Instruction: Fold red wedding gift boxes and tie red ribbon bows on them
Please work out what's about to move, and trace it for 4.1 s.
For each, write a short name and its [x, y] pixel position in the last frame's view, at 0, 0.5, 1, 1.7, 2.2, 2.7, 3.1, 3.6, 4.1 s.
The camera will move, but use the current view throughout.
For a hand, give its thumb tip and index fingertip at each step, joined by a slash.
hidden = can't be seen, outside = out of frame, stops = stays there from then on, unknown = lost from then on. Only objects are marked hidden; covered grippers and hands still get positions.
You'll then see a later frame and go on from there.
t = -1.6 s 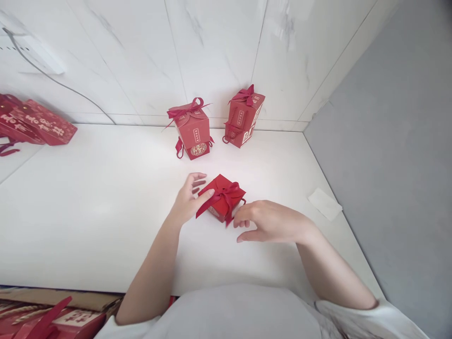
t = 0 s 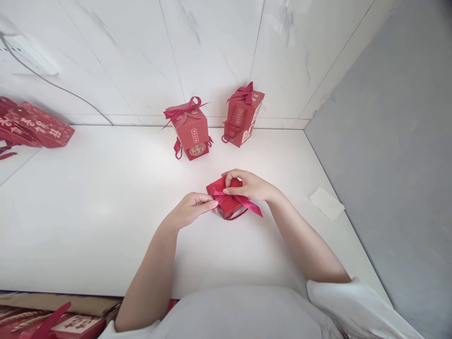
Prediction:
small red gift box with ribbon bow: [227, 198] [227, 198] [233, 195] [232, 208] [224, 206] [223, 207] [222, 205] [223, 200] [223, 200]
left hand: [219, 201]/[218, 214] [217, 205]/[215, 217] [206, 187]/[204, 194] [228, 215]/[223, 212] [213, 197]/[204, 207] [215, 201]/[209, 212] [213, 193]/[206, 206] [212, 189]/[201, 201] [211, 189]/[202, 200]
right hand: [225, 191]/[229, 190] [225, 192]/[230, 190] [245, 174]/[243, 179] [238, 193]/[244, 197] [232, 196]/[243, 199] [230, 198]/[242, 201] [230, 195]/[240, 199] [231, 188]/[242, 192] [231, 186]/[244, 190]

